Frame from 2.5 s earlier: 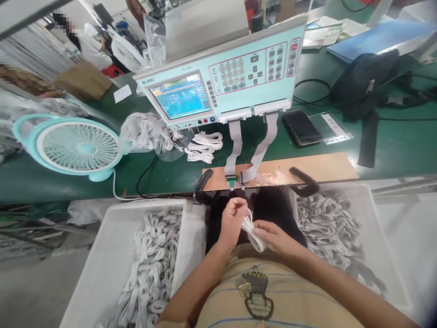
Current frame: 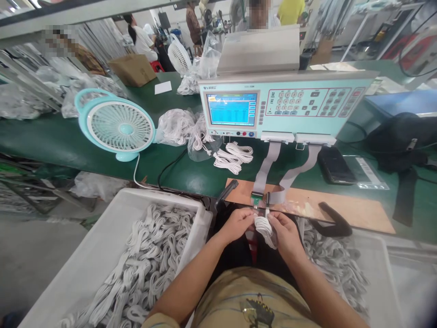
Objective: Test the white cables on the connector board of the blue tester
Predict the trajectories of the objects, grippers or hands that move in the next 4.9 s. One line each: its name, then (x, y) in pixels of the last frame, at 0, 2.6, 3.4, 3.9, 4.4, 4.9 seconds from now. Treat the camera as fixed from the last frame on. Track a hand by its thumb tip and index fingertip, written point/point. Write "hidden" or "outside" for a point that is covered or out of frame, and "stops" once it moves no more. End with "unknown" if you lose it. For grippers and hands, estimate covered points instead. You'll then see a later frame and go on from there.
coiled white cable: (264, 229) (261, 226) (290, 257) hidden hidden hidden
coiled white cable: hidden (135, 268) (257, 257) (273, 262) (263, 273) (265, 250)
coiled white cable: hidden (124, 286) (240, 262) (256, 270) (237, 280) (239, 269)
left hand: (257, 216)/(261, 224) (135, 253)/(131, 244) (259, 259)/(260, 229) (281, 274)/(282, 254) (264, 283)/(264, 260) (264, 242)/(264, 245)
right hand: (269, 214)/(269, 219) (265, 212)/(263, 215) (293, 238)/(295, 249) (278, 257)/(272, 262) (268, 261)/(269, 268) (268, 234)/(266, 237)

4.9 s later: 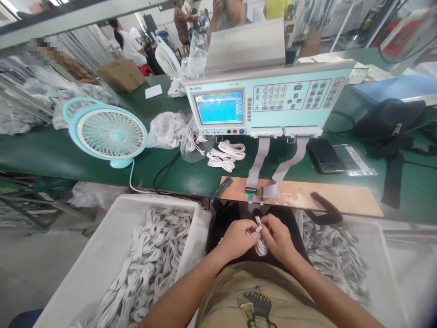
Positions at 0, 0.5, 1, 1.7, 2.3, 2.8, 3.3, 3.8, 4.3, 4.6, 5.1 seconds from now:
coiled white cable: (261, 242) (262, 234) (257, 228) (253, 223) (252, 220) (253, 222) (254, 222) (254, 222) hidden hidden hidden
coiled white cable: (235, 262) (237, 253) (238, 245) (240, 239) (241, 239) (238, 243) (238, 243) (238, 241) (258, 255) (274, 238) (278, 234)
left hand: (259, 235)/(260, 238) (258, 221)/(256, 230) (254, 214)/(255, 223) (250, 208)/(252, 216) (252, 207)/(253, 217) (253, 206)/(250, 216) (252, 205)/(249, 216) (253, 207)/(249, 217) (263, 216)/(264, 228) (268, 217)/(272, 219) (275, 237)/(272, 243)
right hand: (263, 227)/(262, 230) (261, 217)/(261, 221) (263, 213)/(264, 218) (262, 210)/(263, 216) (259, 208)/(258, 212) (258, 210)/(258, 214) (259, 210)/(259, 215) (258, 209)/(260, 216) (310, 245)/(312, 239) (267, 248)/(264, 239) (273, 241)/(272, 223)

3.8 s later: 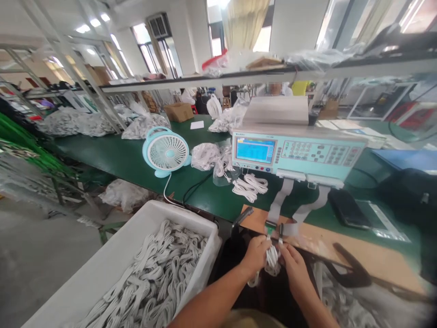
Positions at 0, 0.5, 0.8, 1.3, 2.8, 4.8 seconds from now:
coiled white cable: (253, 277) (274, 299) (292, 283) (296, 281) (280, 261) hidden
left hand: (272, 243)/(266, 253) (282, 254)/(281, 269) (288, 257)/(292, 260) (293, 283)/(289, 290) (274, 248)/(274, 250) (179, 255)/(177, 256)
right hand: (278, 245)/(278, 254) (334, 308)/(336, 303) (285, 293)/(281, 282) (291, 289)/(290, 267) (282, 246)/(278, 251) unknown

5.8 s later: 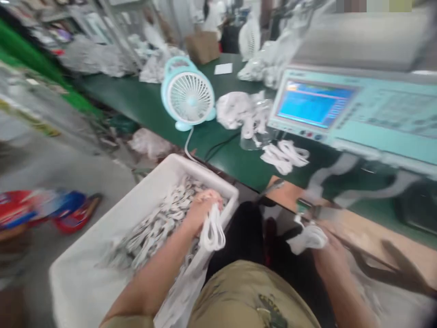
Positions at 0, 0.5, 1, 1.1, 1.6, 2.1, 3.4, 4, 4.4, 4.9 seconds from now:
coiled white cable: (309, 238) (314, 245) (312, 255) (323, 267) hidden hidden hidden hidden hidden hidden
coiled white cable: (216, 228) (293, 260) (290, 263) (290, 265) (317, 278) (329, 269) (309, 243) (308, 243) stops
coiled white cable: (208, 232) (285, 257) (282, 262) (282, 263) (290, 271) hidden (284, 256) (282, 246) (292, 251) (286, 250)
left hand: (222, 195)/(224, 201) (304, 225)/(298, 229) (311, 237)/(303, 242) (314, 238)/(305, 245) (327, 243)/(320, 253) (327, 297)/(308, 287) (307, 229)/(304, 231) (304, 223)/(299, 231) (307, 222)/(303, 230) (309, 217)/(303, 227)
right hand: (311, 231)/(311, 228) (321, 229)/(313, 235) (319, 240)/(312, 249) (334, 256)/(327, 263) (315, 268)/(311, 261) (331, 259)/(325, 257) (318, 230)/(308, 229) (316, 227)/(310, 229) (317, 227)/(309, 227) (318, 227)/(308, 223)

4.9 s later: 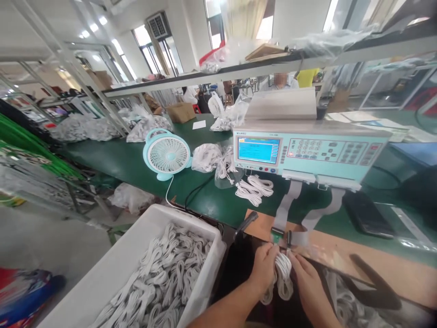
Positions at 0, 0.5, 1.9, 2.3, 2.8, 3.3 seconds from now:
coiled white cable: (267, 292) (273, 298) (308, 307) (277, 297) (277, 300) (288, 275)
left hand: (280, 246)/(279, 259) (280, 248)/(280, 260) (299, 292)/(295, 294) (281, 272)/(277, 276) (283, 273)/(277, 277) (283, 261)/(283, 263)
right hand: (288, 255)/(282, 253) (289, 255)/(284, 261) (307, 310)/(304, 292) (294, 306)/(282, 295) (287, 300)/(277, 297) (290, 260)/(286, 265)

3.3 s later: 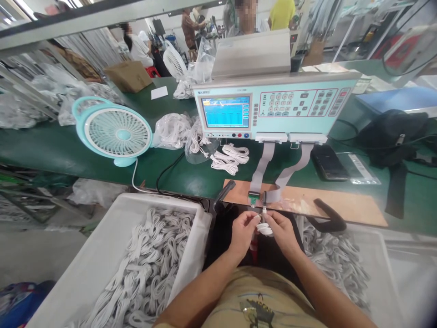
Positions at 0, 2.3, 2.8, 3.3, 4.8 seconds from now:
left hand: (260, 218)/(260, 219) (163, 278)/(154, 282) (167, 266)/(161, 267) unknown

